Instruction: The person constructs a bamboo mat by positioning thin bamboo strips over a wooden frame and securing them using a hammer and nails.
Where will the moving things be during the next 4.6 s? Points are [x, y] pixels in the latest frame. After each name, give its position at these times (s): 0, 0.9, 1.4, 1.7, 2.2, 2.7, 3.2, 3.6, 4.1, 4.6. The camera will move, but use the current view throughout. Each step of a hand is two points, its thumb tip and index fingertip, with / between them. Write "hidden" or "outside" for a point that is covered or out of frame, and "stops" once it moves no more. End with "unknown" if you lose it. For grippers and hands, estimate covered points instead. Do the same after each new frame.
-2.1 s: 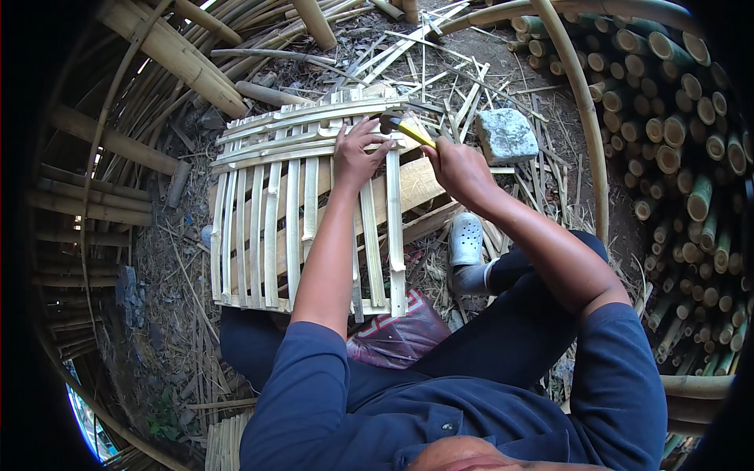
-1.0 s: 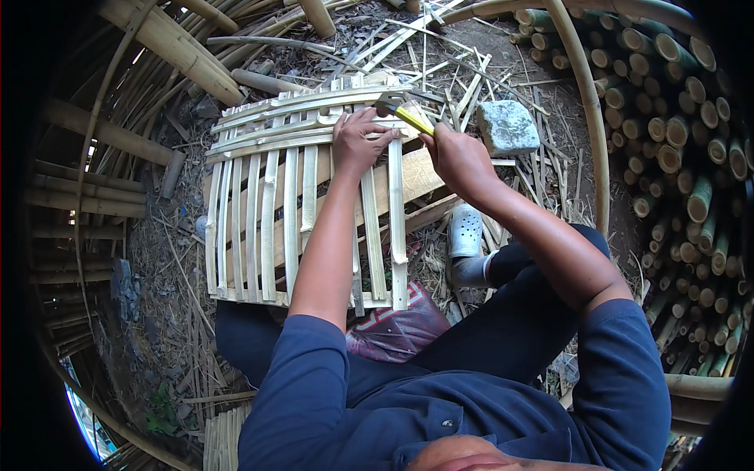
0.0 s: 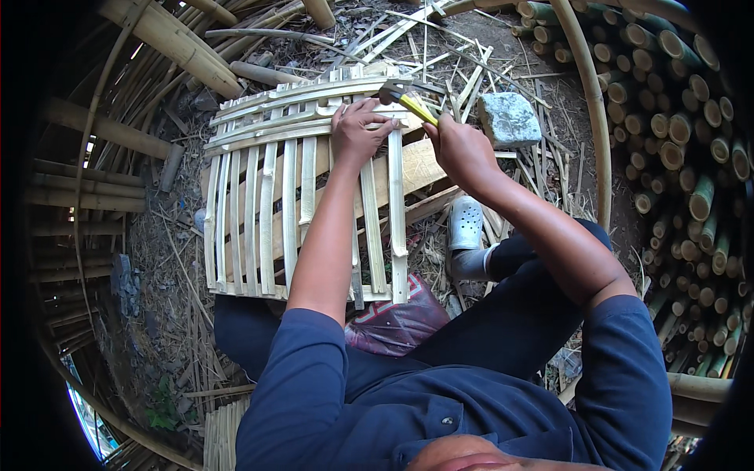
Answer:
claw hammer with yellow and black handle: [424, 113] [421, 111] [421, 129] [420, 132] [422, 122] [431, 115] stops
left hand: [394, 123]/[386, 121] [395, 123]/[386, 120] [395, 124]/[387, 120] [397, 125]/[389, 121] [395, 124]/[385, 119] [370, 119]/[378, 117] [360, 95]/[353, 74] [363, 95]/[356, 73] stops

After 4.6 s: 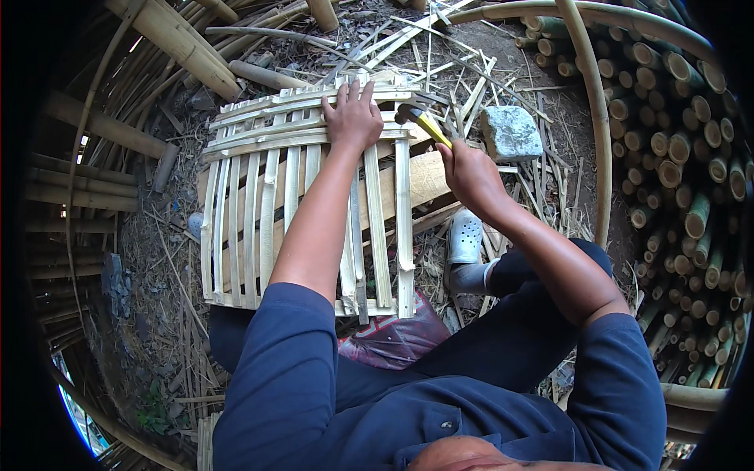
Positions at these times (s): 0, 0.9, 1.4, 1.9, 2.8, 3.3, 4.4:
claw hammer with yellow and black handle: [437, 133] [425, 133] [423, 133] [432, 103] [429, 99] [432, 108] [428, 107]
left hand: [370, 104]/[367, 80] [370, 103]/[367, 81] [370, 102]/[371, 81] [389, 107]/[383, 97] [382, 110]/[381, 108] [394, 129]/[392, 126] [397, 129]/[396, 125]
right hand: [439, 148]/[455, 160] [399, 157]/[424, 162] [406, 157]/[423, 159] [404, 104]/[414, 117] [396, 109]/[407, 118] [403, 129]/[415, 129] [402, 129]/[413, 131]

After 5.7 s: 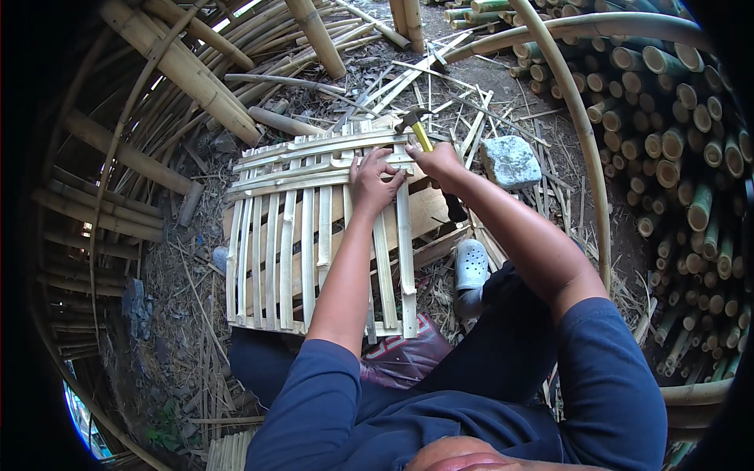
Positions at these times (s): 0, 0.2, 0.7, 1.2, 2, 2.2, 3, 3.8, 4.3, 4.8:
claw hammer with yellow and black handle: [425, 142] [436, 143] [432, 169] [431, 163] [431, 169] [431, 169] [431, 173] [430, 157] [429, 173] [430, 171]
right hand: [410, 150]/[428, 165] [430, 149]/[442, 168] [436, 175]/[447, 185] [434, 174]/[447, 184] [431, 171]/[447, 182] [431, 177]/[447, 184] [430, 179]/[446, 185] [429, 169]/[444, 173] [430, 179]/[448, 184] [432, 180]/[448, 186]

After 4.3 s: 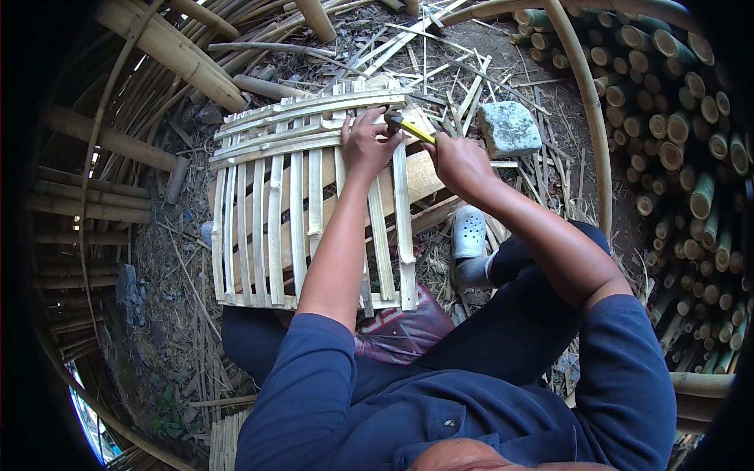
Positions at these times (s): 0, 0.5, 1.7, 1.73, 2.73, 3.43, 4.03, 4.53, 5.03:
claw hammer with yellow and black handle: [423, 135] [424, 133] [425, 137] [425, 134] [426, 134] [432, 127] [421, 119] [417, 117] [416, 116]
left hand: [401, 133]/[389, 137] [398, 135]/[388, 136] [401, 138]/[396, 134] [400, 137]/[396, 133] [398, 139]/[393, 134] [396, 136]/[389, 134] [388, 135]/[387, 133] [377, 129]/[376, 118] [372, 113]/[362, 88]
right hand: [425, 142]/[443, 148] [426, 144]/[443, 150] [429, 145]/[443, 151] [429, 142]/[443, 149] [429, 142]/[444, 153] [416, 138]/[435, 148] [397, 132]/[416, 144] [394, 131]/[414, 138] [394, 127]/[414, 137]

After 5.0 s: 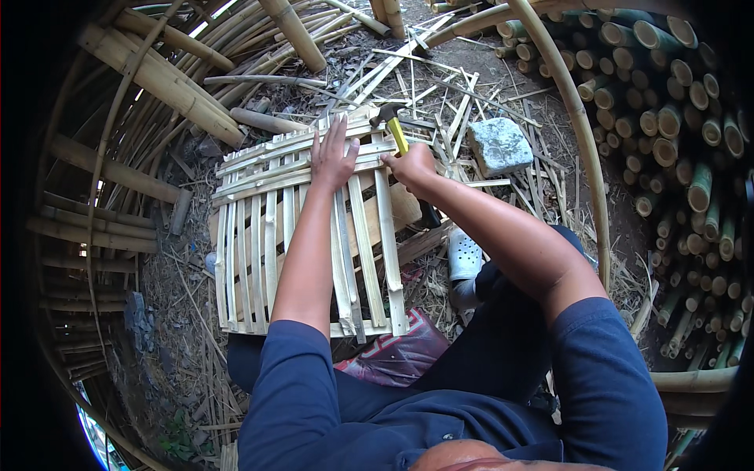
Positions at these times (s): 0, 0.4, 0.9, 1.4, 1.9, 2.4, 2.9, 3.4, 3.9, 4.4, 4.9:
claw hammer with yellow and black handle: [403, 144] [404, 142] [410, 153] [412, 161] [411, 146] [400, 161] [394, 162] [400, 145] [396, 133] [391, 137] [390, 138]
left hand: [360, 144]/[350, 120] [359, 138]/[349, 115] [361, 139]/[353, 116] [360, 140]/[353, 117] [360, 140]/[354, 117] [361, 142]/[355, 118] [358, 143]/[355, 118] [361, 137]/[358, 122] [361, 139]/[361, 136] [342, 133]/[348, 133] [370, 160]/[371, 154]
right hand: [382, 157]/[403, 164] [386, 158]/[406, 166] [417, 162]/[434, 170] [419, 170]/[437, 176] [417, 162]/[429, 168] [387, 181]/[397, 174] [388, 179]/[396, 179] [385, 155]/[398, 167] [384, 150]/[403, 152] [383, 157]/[400, 157] [383, 158]/[402, 157]

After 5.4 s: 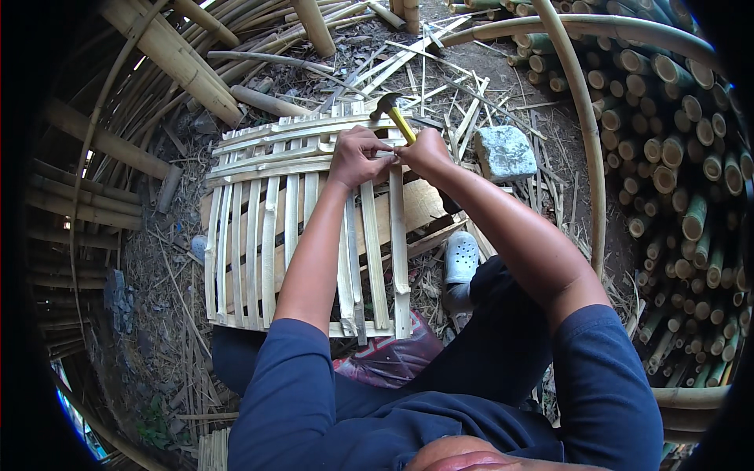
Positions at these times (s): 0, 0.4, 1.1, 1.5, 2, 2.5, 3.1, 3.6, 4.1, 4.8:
claw hammer with yellow and black handle: [408, 133] [408, 132] [421, 132] [430, 157] [428, 161] [425, 163] [429, 157] [423, 159] [429, 157] [424, 166]
right hand: [393, 154]/[412, 156] [387, 155]/[410, 159] [418, 138]/[431, 160] [436, 168]/[449, 179] [432, 169]/[445, 182] [429, 172]/[445, 182] [431, 167]/[447, 181] [428, 170]/[444, 181] [432, 168]/[447, 180] [427, 176]/[442, 187]

